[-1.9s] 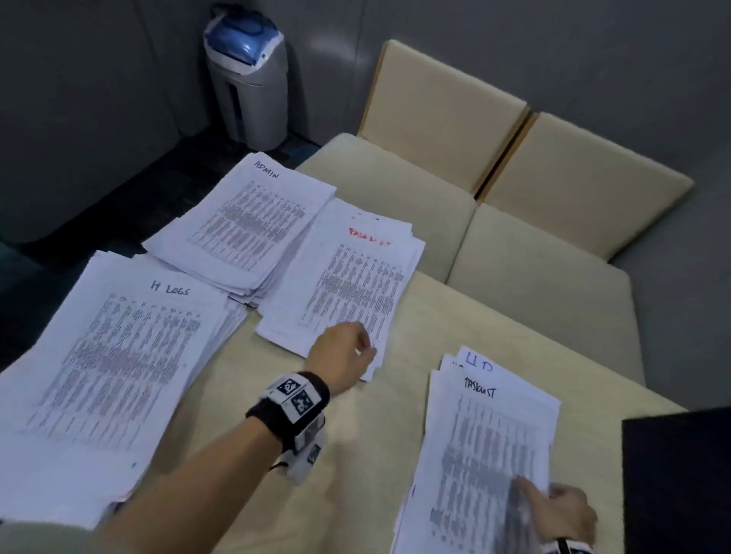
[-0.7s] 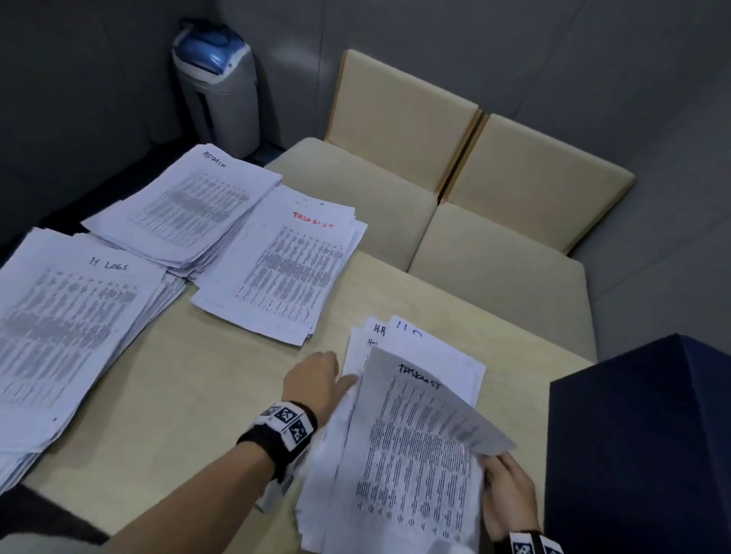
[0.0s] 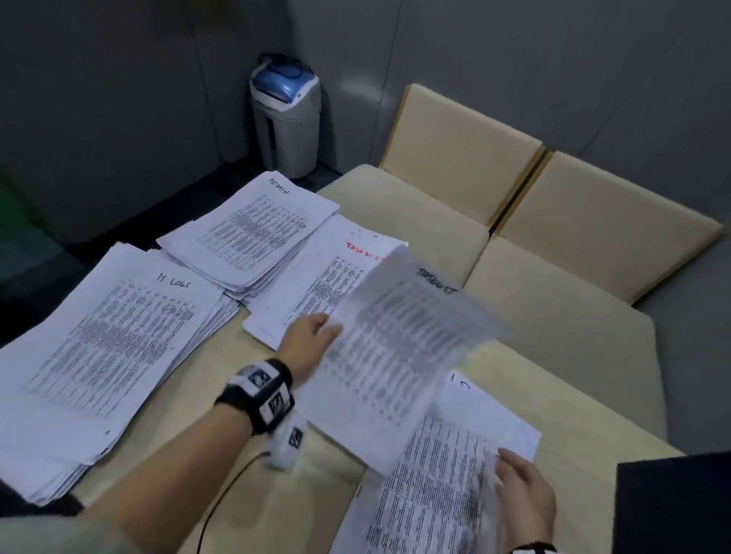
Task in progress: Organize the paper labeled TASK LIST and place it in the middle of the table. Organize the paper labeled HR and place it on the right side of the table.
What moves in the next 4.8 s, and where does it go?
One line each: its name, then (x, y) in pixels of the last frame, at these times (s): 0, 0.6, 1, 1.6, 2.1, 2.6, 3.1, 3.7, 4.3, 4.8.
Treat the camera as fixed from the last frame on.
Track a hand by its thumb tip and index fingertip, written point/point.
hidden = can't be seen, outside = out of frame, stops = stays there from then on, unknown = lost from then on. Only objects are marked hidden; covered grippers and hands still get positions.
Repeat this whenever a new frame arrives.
paper sheet labeled TASKLIST in black: (391, 354) (345, 311) stops
paper stack labeled HR: (440, 480) (440, 480) (448, 503) (477, 536) (467, 527) (457, 531) (454, 527) (448, 529) (450, 530) (445, 527)
left hand: (340, 326)/(324, 340) (314, 288)/(301, 274) (402, 443)/(385, 440) (433, 455)/(412, 465) (436, 446)/(399, 451) (378, 454)/(400, 449) (392, 456)/(408, 465) (388, 436)/(384, 449) (394, 449)/(380, 449) (416, 464)/(394, 468)
right hand: (496, 456)/(500, 449) (469, 487)/(510, 508) (518, 501)/(535, 547) outside (542, 537)/(546, 540) outside outside/(534, 543) outside/(510, 540) outside outside/(525, 552)

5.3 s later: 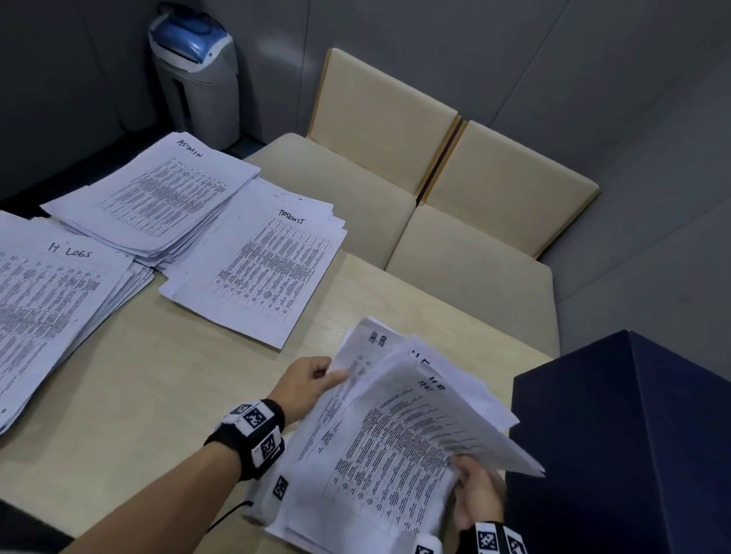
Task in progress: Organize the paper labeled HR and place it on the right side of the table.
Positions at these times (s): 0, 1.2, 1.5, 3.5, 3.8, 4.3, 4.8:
left hand: (351, 374)/(327, 386) (322, 368)/(315, 378) (341, 392)/(329, 381) (337, 354)/(340, 363) (354, 377)/(364, 352) (378, 383)/(368, 375) (374, 365)/(372, 394)
right hand: (447, 463)/(450, 457) (456, 460)/(452, 454) (447, 454)/(438, 440) unknown

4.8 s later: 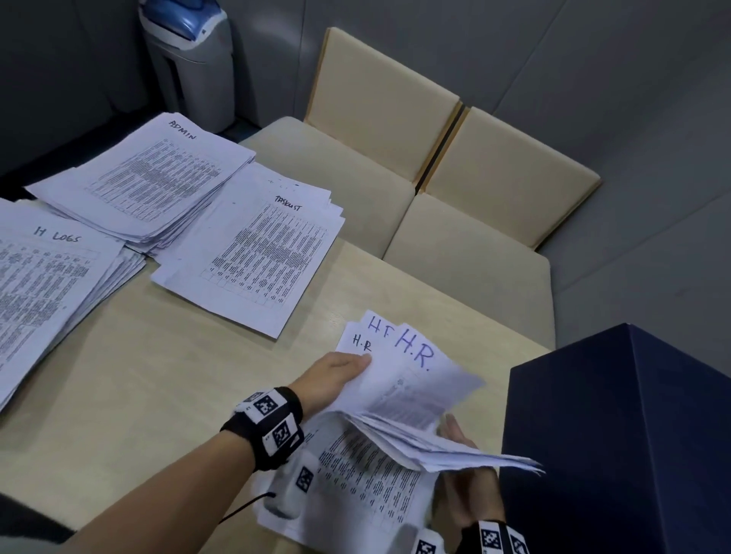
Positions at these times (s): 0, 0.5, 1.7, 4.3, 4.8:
paper stack labeled HR: (371, 434) (373, 442) (384, 450) (364, 436) (365, 435)
left hand: (372, 356)/(369, 385) (332, 373)/(321, 370) (366, 392)/(344, 405) (309, 375)/(338, 380) (331, 363)/(314, 359)

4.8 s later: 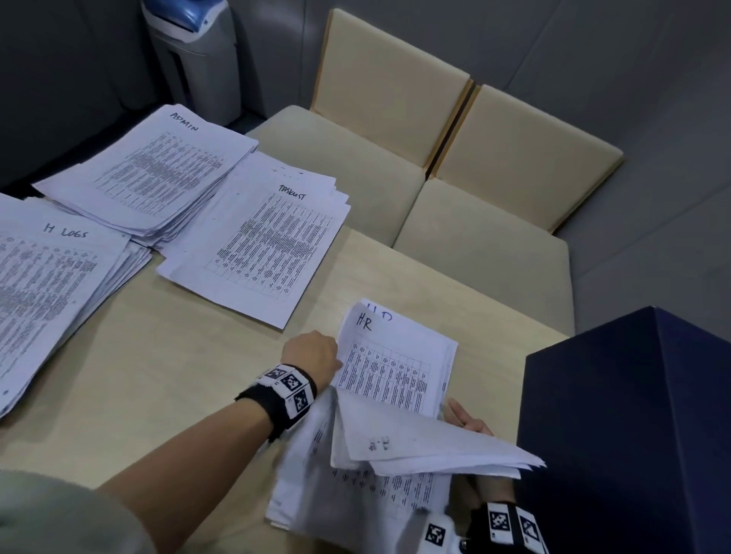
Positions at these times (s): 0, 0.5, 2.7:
left hand: (339, 352)/(321, 349) (331, 362)/(314, 360) (339, 364)/(351, 375)

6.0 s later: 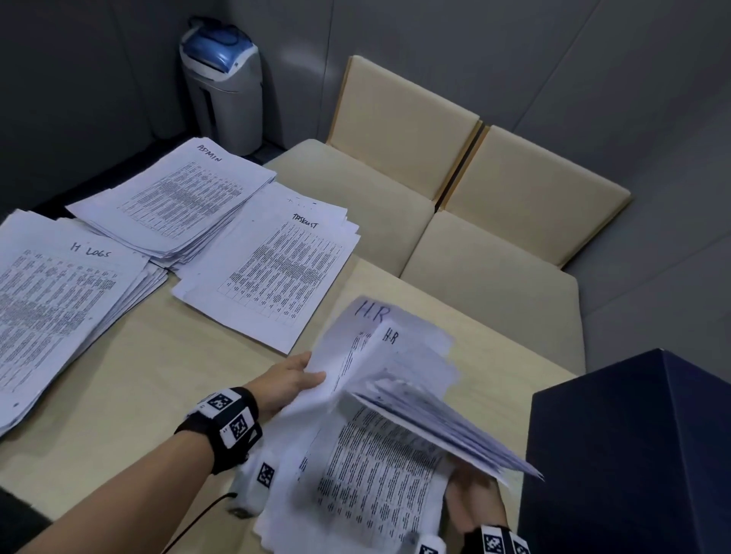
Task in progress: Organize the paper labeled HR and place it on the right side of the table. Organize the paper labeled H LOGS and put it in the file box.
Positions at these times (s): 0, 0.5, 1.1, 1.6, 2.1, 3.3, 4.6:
paper stack labeled HR: (371, 440) (376, 444) (381, 424) (427, 362) (399, 315) (177, 403) (177, 403)
paper stack labeled H LOGS: (53, 314) (53, 314) (53, 314) (53, 314) (53, 314) (109, 337) (341, 323)
left hand: (325, 376)/(337, 365) (308, 357)/(316, 354) (335, 354)/(355, 368) (377, 344)/(356, 303) (275, 342)/(256, 319) outside (161, 297)/(202, 290)

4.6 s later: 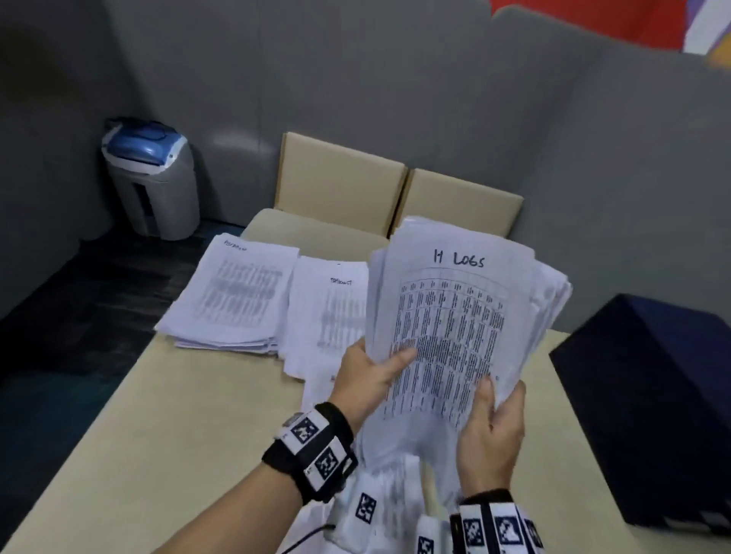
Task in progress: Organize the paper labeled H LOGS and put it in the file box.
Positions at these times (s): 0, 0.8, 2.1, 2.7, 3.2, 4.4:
paper stack labeled H LOGS: (448, 343) (535, 396) (525, 403) (525, 397) (525, 390) outside
left hand: (415, 348)/(399, 342) (556, 373)/(546, 344) (496, 394)/(486, 372) (494, 376)/(479, 351) (507, 356)/(498, 347) outside
right hand: (489, 379)/(489, 366) (583, 420)/(583, 403) (602, 423)/(598, 418) (598, 423)/(594, 407) (594, 408)/(590, 402) outside

